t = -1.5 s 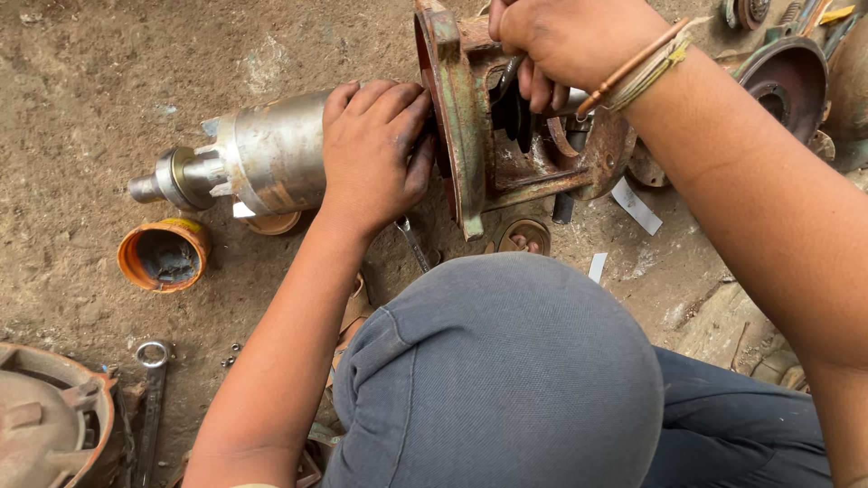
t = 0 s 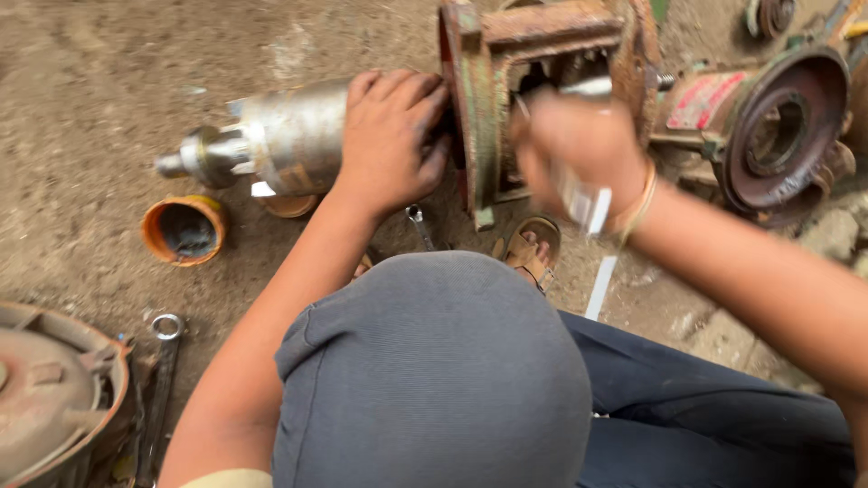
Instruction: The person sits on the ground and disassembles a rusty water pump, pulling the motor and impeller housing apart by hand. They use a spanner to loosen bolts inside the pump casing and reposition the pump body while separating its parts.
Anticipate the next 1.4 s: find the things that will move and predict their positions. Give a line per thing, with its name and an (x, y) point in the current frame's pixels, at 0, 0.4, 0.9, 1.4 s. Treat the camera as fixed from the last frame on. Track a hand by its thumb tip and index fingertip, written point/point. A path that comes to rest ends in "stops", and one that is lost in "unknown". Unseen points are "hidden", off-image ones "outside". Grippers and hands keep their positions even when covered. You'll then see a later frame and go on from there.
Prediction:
small steel spanner: (523, 111) (522, 89) (519, 65) hidden
left hand: (446, 143)/(446, 88) (449, 157)/(439, 67) stops
right hand: (528, 136)/(524, 130) (563, 90)/(556, 95) (510, 20)/(516, 39) (508, 91)/(511, 88)

